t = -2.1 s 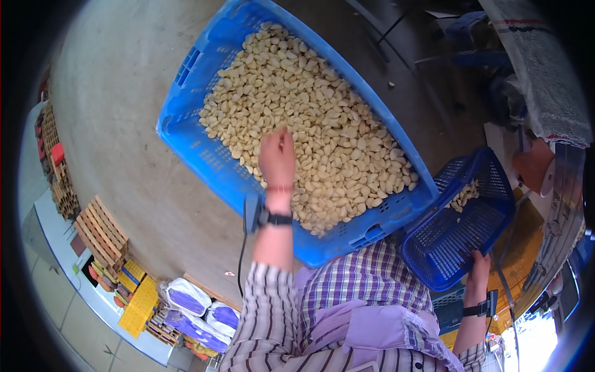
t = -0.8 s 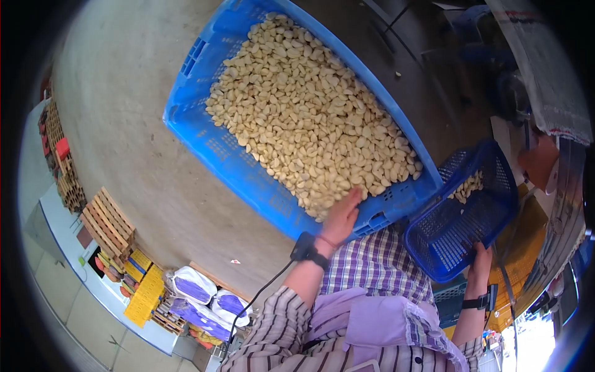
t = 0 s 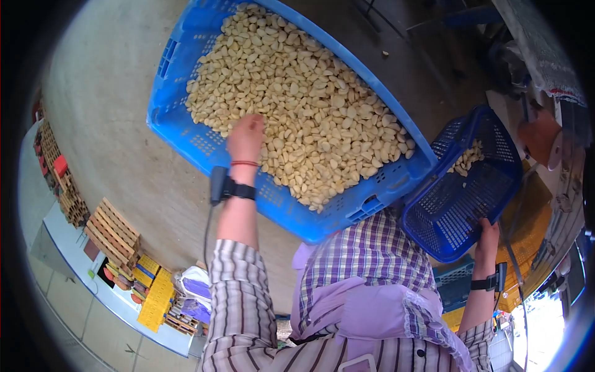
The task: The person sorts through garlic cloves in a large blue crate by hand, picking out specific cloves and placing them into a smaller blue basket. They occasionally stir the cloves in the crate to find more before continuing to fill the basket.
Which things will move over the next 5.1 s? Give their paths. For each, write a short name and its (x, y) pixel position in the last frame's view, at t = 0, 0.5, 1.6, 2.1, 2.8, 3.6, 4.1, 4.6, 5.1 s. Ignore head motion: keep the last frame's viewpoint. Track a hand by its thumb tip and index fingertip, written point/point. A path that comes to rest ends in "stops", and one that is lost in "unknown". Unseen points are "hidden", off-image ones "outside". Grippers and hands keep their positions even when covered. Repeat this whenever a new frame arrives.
left hand: (262, 122)/(259, 119) (260, 117)/(263, 117) (272, 169)/(272, 170) (307, 172)/(294, 171) (387, 153)/(393, 135) (377, 171)/(381, 157) (311, 121)/(306, 106) (326, 162)/(325, 156) (326, 167)/(321, 166)

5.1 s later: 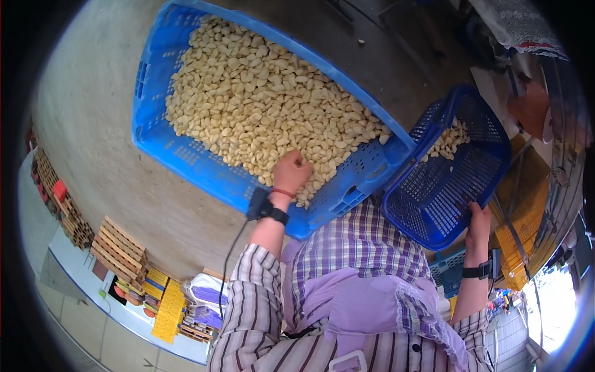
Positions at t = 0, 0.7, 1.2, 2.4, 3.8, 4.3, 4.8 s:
left hand: (305, 163)/(300, 163) (279, 135)/(278, 135) (374, 190)/(375, 167) (269, 151)/(254, 150) (398, 155)/(398, 144) (218, 89)/(212, 87) (219, 58)/(214, 60)

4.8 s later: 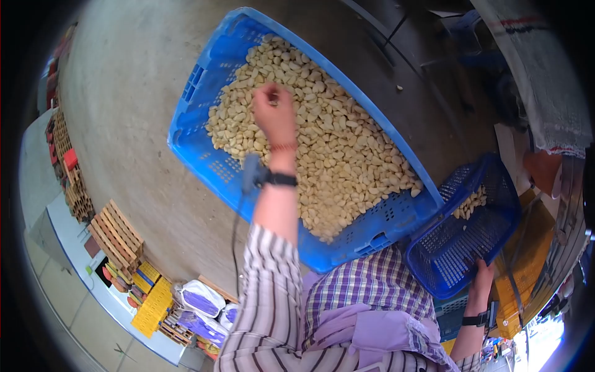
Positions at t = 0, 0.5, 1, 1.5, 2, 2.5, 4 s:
left hand: (284, 88)/(278, 88) (289, 128)/(264, 120) (272, 131)/(266, 131) (333, 181)/(333, 180) (272, 125)/(269, 129) (295, 140)/(296, 142) (396, 191)/(404, 174)

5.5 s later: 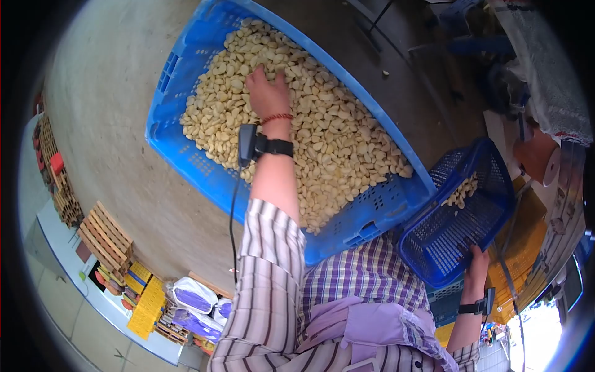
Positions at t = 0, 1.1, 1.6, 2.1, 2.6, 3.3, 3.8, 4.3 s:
peeled garlic clove: hidden hidden hidden (244, 113) (221, 91) (331, 137) (452, 210) hidden
left hand: (279, 69)/(266, 69) (330, 111)/(324, 105) (228, 95)/(215, 91) (234, 109)/(237, 106) (227, 94)/(222, 91) (235, 62)/(227, 66) (453, 223)/(459, 205) (374, 186)/(378, 168)

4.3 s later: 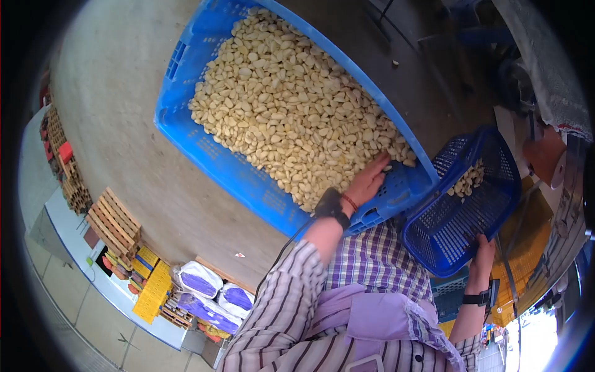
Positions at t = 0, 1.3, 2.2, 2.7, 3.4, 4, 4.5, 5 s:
left hand: (379, 173)/(383, 156) (359, 175)/(364, 165) (350, 130)/(349, 131) (354, 138)/(352, 137) (436, 195)/(428, 157) (253, 75)/(252, 73) (389, 170)/(394, 154) (377, 143)/(376, 138)

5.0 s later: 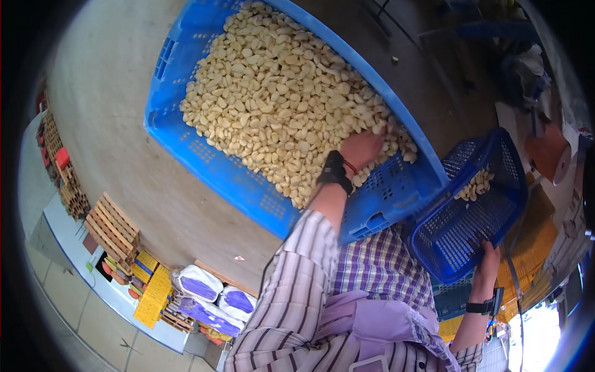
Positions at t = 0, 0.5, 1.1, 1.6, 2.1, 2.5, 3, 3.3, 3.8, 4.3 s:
left hand: (381, 143)/(379, 138) (223, 147)/(208, 140) (223, 136)/(213, 133) (219, 134)/(216, 134) (353, 158)/(353, 141) (386, 164)/(396, 156) (313, 121)/(316, 112) (288, 136)/(285, 121) (326, 163)/(330, 154) (251, 159)/(246, 142)

